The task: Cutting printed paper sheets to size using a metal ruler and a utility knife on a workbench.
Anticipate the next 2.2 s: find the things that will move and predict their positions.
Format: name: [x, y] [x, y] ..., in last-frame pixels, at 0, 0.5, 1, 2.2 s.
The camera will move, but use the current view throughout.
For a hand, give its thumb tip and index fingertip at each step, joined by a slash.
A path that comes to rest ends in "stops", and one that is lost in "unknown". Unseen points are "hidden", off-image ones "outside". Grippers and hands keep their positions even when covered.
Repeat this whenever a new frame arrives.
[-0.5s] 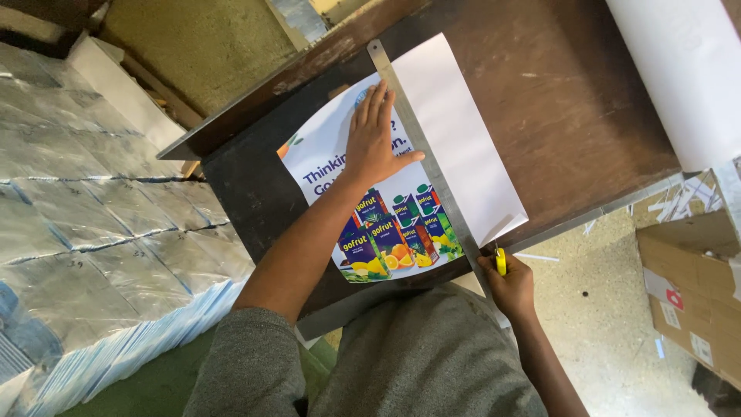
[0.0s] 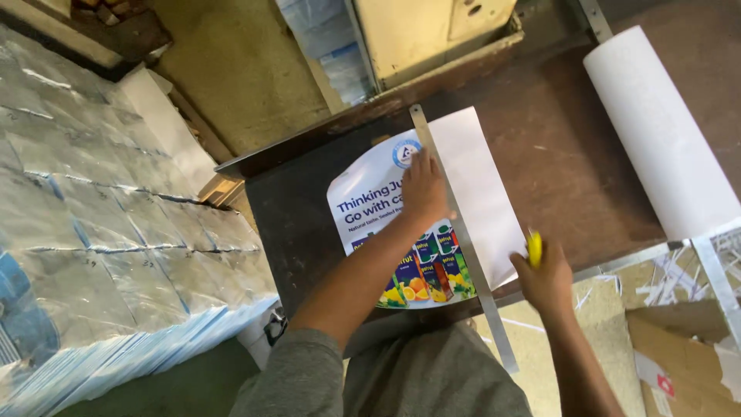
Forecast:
yellow utility knife: [534, 248] [446, 124] [439, 135] [512, 320]
left hand: [455, 218]/[433, 161] [442, 185]/[430, 153] [452, 217]/[430, 157] [457, 221]/[431, 151]
right hand: [514, 258]/[535, 249] [450, 136]/[448, 117] [441, 149]/[437, 129] [519, 336]/[512, 307]

